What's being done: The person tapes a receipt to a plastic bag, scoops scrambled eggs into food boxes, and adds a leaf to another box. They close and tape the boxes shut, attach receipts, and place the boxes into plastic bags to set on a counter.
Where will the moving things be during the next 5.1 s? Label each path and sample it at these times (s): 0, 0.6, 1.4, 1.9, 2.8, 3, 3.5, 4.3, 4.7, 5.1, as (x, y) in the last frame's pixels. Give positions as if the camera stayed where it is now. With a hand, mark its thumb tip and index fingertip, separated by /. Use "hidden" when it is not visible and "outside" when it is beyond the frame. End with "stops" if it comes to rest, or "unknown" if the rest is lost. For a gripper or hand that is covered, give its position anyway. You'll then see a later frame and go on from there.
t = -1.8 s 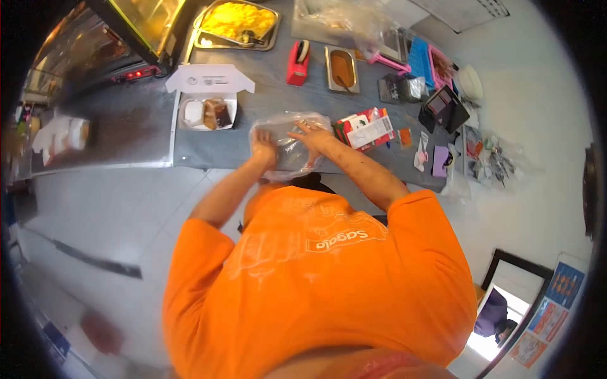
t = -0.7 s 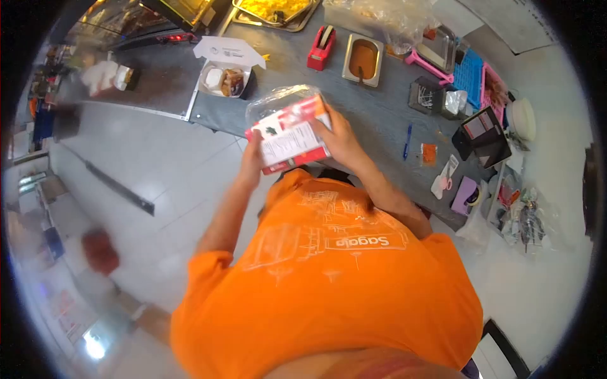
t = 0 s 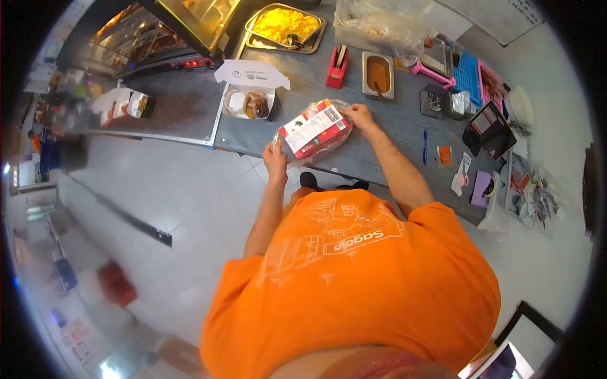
clear plastic bag: (318, 137) (309, 134) (317, 129) (333, 134) (437, 132) (422, 139) (367, 143) (376, 150) stops
red food box with white label: (314, 130) (314, 131) (328, 129) (345, 135) (464, 152) (458, 151) (394, 142) (385, 141) stops
left hand: (281, 143)/(282, 145) (254, 118)/(247, 103) (313, 140)/(309, 132) (339, 143)/(347, 117) (450, 104)/(451, 89) (462, 119)/(457, 105) (387, 136)/(379, 132) (381, 149)/(392, 142) (376, 152)/(383, 143) (381, 152)/(382, 146)
right hand: (339, 110)/(345, 116) (335, 97)/(335, 82) (312, 142)/(312, 112) (317, 116)/(317, 112) (476, 173)/(496, 168) (457, 152)/(462, 142) (428, 101)/(426, 101) (398, 143)/(394, 141) stops

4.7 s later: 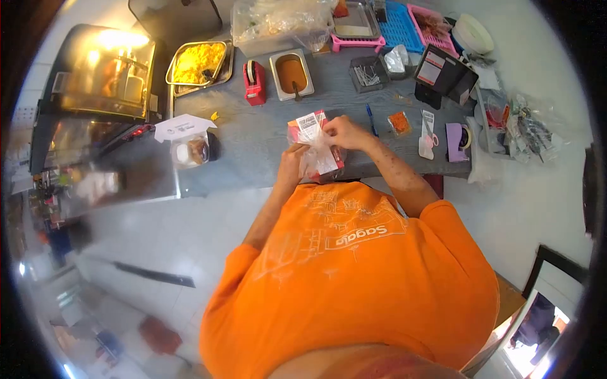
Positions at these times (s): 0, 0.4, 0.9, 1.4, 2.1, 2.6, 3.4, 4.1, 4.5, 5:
clear plastic bag: (317, 152) (315, 150) (309, 141) (308, 141) (308, 142) stops
long white receipt: (427, 134) (427, 134) (427, 134) (427, 134) (427, 134) (427, 134) (427, 134) (428, 139) (421, 118) (346, 143)
left hand: (305, 159)/(310, 147) (311, 156)/(312, 149) (312, 146)/(313, 145) (312, 152)/(316, 147) (314, 149)/(318, 147) (316, 153)/(317, 149) (394, 134)/(384, 117) (429, 142)/(422, 133) (426, 130)/(425, 103) (338, 118)/(325, 97)
right hand: (328, 141)/(323, 137) (324, 143)/(324, 140) (325, 154)/(321, 148) (327, 163)/(322, 159) (324, 153)/(327, 140) (325, 147)/(323, 143) (424, 143)/(432, 149) (467, 156)/(463, 158) (456, 160)/(460, 158) (373, 127)/(368, 107)

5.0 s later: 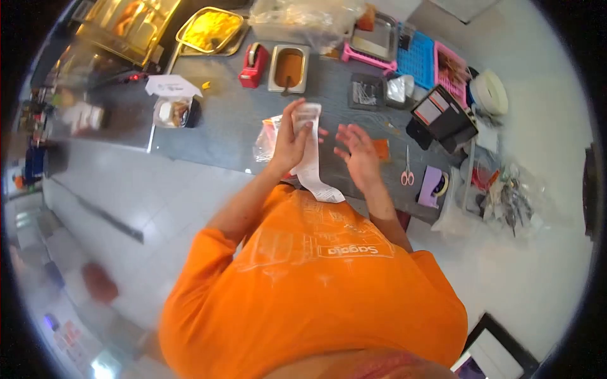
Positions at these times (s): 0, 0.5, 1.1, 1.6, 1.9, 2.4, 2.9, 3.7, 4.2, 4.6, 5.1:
clear plastic bag: (269, 139) (269, 139) (269, 139) (269, 139) (269, 139) (269, 139) (286, 149) (337, 208) (448, 363) outside outside
red food box with white label: (274, 135) (274, 135) (274, 135) (274, 135) (274, 135) (274, 135) (274, 135) (345, 220) (444, 366) outside outside
long white receipt: (309, 152) (292, 156) (296, 161) (291, 165) (297, 169) (299, 168) (302, 171) (350, 206) (439, 376) outside outside
left hand: (310, 125)/(305, 100) (300, 165)/(303, 157) (300, 194)/(296, 184) (291, 196)/(285, 184) (299, 201)/(303, 201) (301, 200)/(304, 204) (287, 180)/(277, 170) (314, 185)/(325, 198) (478, 350)/(464, 354) outside outside
right hand: (343, 144)/(347, 124) (284, 111)/(285, 114) (361, 129)/(365, 128) (438, 204)/(437, 201) (418, 210)/(418, 211) (309, 215)/(307, 221) (311, 214)/(309, 219) (330, 235)/(329, 231) (402, 355)/(422, 362) outside outside

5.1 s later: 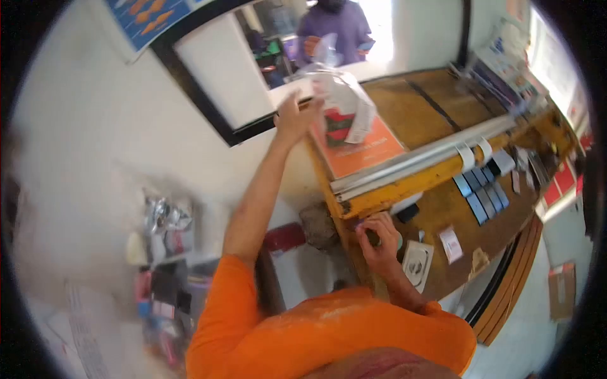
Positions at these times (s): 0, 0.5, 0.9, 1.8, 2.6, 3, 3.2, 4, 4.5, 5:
blue pen: (211, 348) (211, 348) (211, 348) (211, 348) (211, 348) (211, 348) (211, 348) (211, 348) (207, 350) (205, 371)
left hand: (316, 104)/(300, 93) outside outside unknown
right hand: (360, 231)/(362, 229) (289, 348)/(280, 340) outside outside outside outside outside outside (210, 354)/(206, 350) (206, 378)/(205, 378)

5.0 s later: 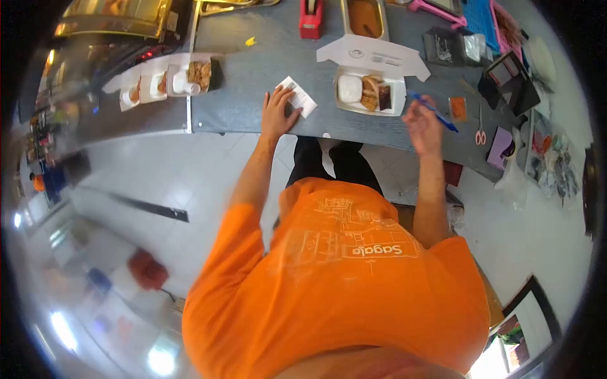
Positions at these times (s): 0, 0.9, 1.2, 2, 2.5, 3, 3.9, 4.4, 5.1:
orange Mang Katsu food box: (371, 90) (371, 90) (376, 79) (369, 92) (376, 96) (382, 101) (406, 105) (409, 105) (411, 107)
blue pen: (434, 112) (294, 95) (298, 92) stops
left hand: (298, 111)/(292, 96) (292, 116)/(284, 91) (295, 119)/(291, 95) (366, 91)/(349, 81) (351, 84)/(347, 87) (357, 97)/(354, 90) (389, 126)/(411, 110) (397, 125)/(410, 100) (399, 127)/(408, 99)
right hand: (423, 106)/(419, 98) (301, 97)/(297, 83) (356, 71)/(358, 45) (392, 98)/(403, 84) (416, 92)/(411, 92) (415, 103)/(414, 98) (488, 156)/(494, 155) (510, 173)/(506, 169) (518, 155)/(517, 154)

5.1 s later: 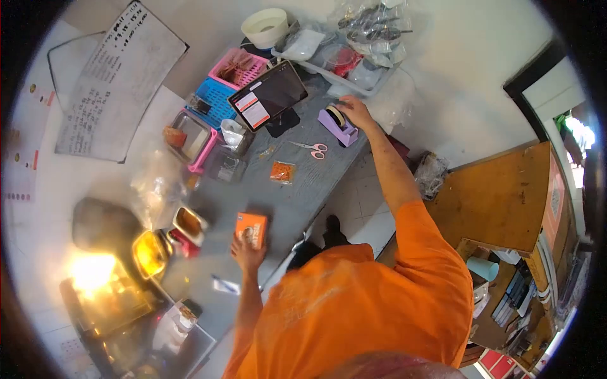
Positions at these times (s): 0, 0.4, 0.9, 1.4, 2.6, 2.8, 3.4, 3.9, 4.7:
left hand: (266, 245)/(246, 230) (320, 156)/(314, 144) (341, 114)/(333, 109) (338, 121)/(333, 119) (344, 154)/(340, 139) (331, 180)/(323, 164) (260, 246)/(247, 233) (236, 272)/(223, 267) (213, 288)/(210, 290)
right hand: (339, 108)/(342, 105) (339, 120)/(342, 113) (341, 119)/(342, 112) (344, 121)/(347, 123) (352, 150)/(353, 150) (356, 152)/(357, 152) (259, 240)/(270, 241) (249, 234)/(254, 231) (349, 131)/(350, 134)

